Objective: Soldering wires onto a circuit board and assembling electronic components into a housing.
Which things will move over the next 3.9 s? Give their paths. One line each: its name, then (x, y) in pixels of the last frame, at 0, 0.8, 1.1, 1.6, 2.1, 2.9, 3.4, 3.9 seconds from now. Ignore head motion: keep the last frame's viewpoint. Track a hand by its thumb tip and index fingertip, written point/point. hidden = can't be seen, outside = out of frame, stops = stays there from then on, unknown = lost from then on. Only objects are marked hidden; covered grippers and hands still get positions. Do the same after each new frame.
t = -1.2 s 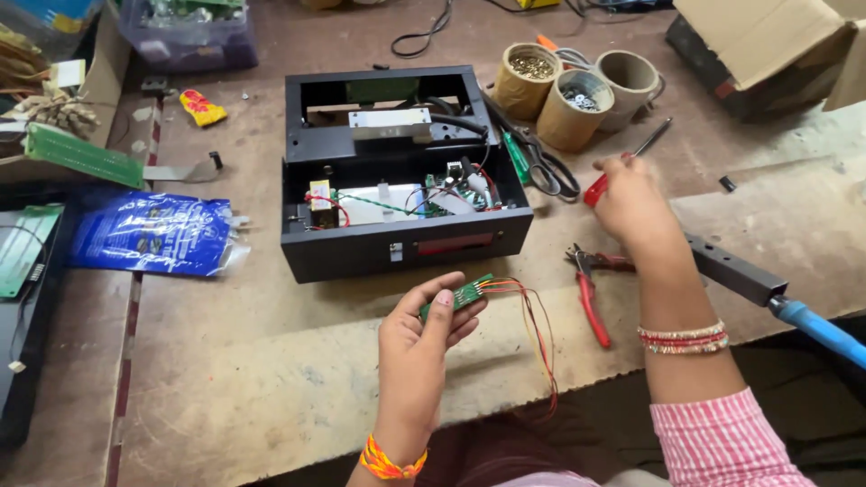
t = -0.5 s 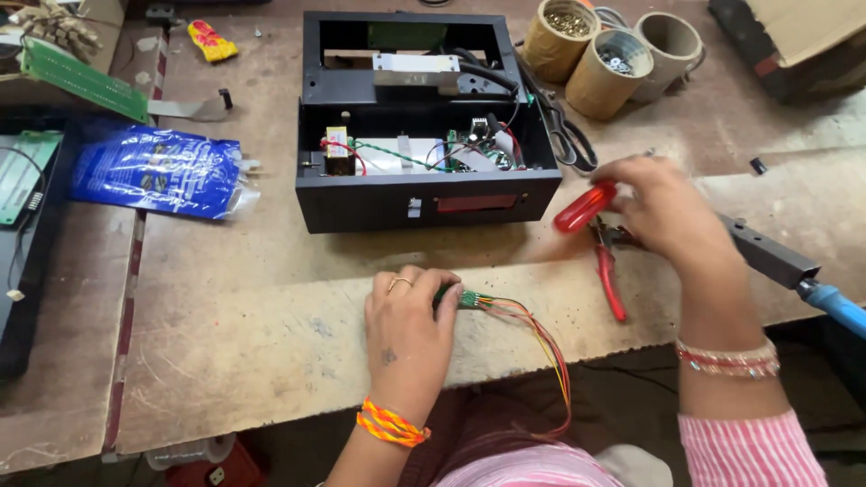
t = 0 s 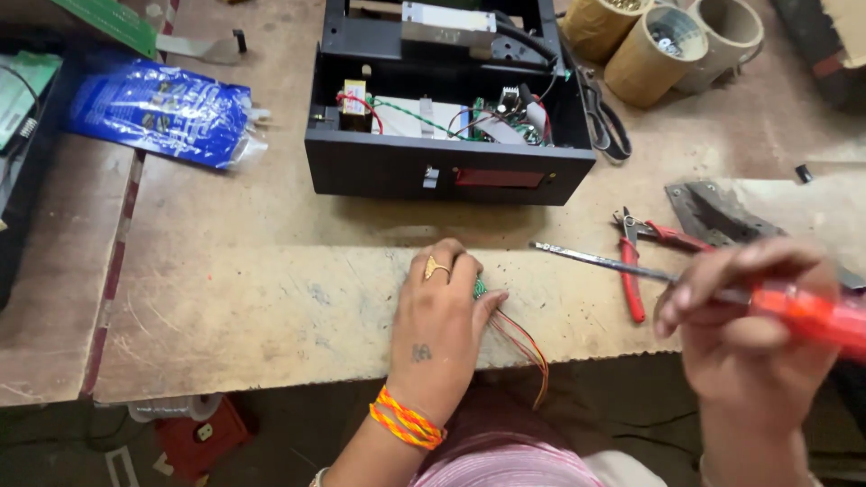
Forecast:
red-handled screwdriver: (747, 298) (612, 360) (606, 366) (604, 369) (599, 368) (590, 377) (588, 379) (584, 368)
left hand: (500, 293)/(477, 273) (499, 322)/(461, 245) stops
right hand: (758, 322)/(746, 279) (584, 356)/(594, 354) (577, 358)/(596, 364) (580, 365)/(599, 372) (577, 365)/(598, 372) (567, 370)/(588, 383) (568, 373)/(582, 384) (564, 364)/(579, 375)

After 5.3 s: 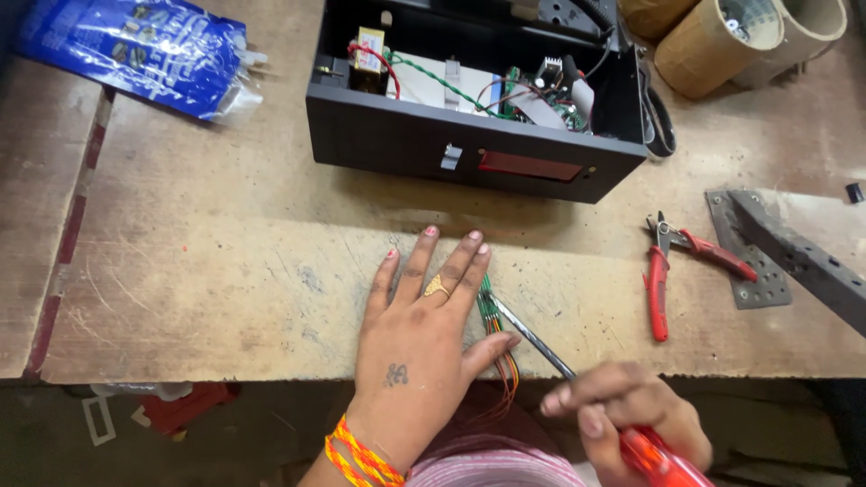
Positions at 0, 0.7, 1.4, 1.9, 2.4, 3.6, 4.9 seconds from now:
small green circuit board with colored wires: (487, 304) (487, 306) (486, 304) (487, 302) (489, 304) (490, 303) (500, 339)
red-handled screwdriver: (612, 417) (620, 429) (612, 427) (613, 432) (630, 413) (619, 429) (788, 112)
left hand: (514, 337)/(481, 247) (513, 338)/(481, 246) (512, 341)/(481, 244) (510, 340)/(482, 245) (517, 338)/(481, 247) (517, 340)/(483, 246) (483, 326)/(500, 315)
right hand: (590, 405)/(606, 420) (592, 406)/(608, 426) (587, 411)/(604, 429) (582, 402)/(595, 422) (595, 396)/(613, 412) (584, 409)/(611, 425) (760, 120)/(763, 94)

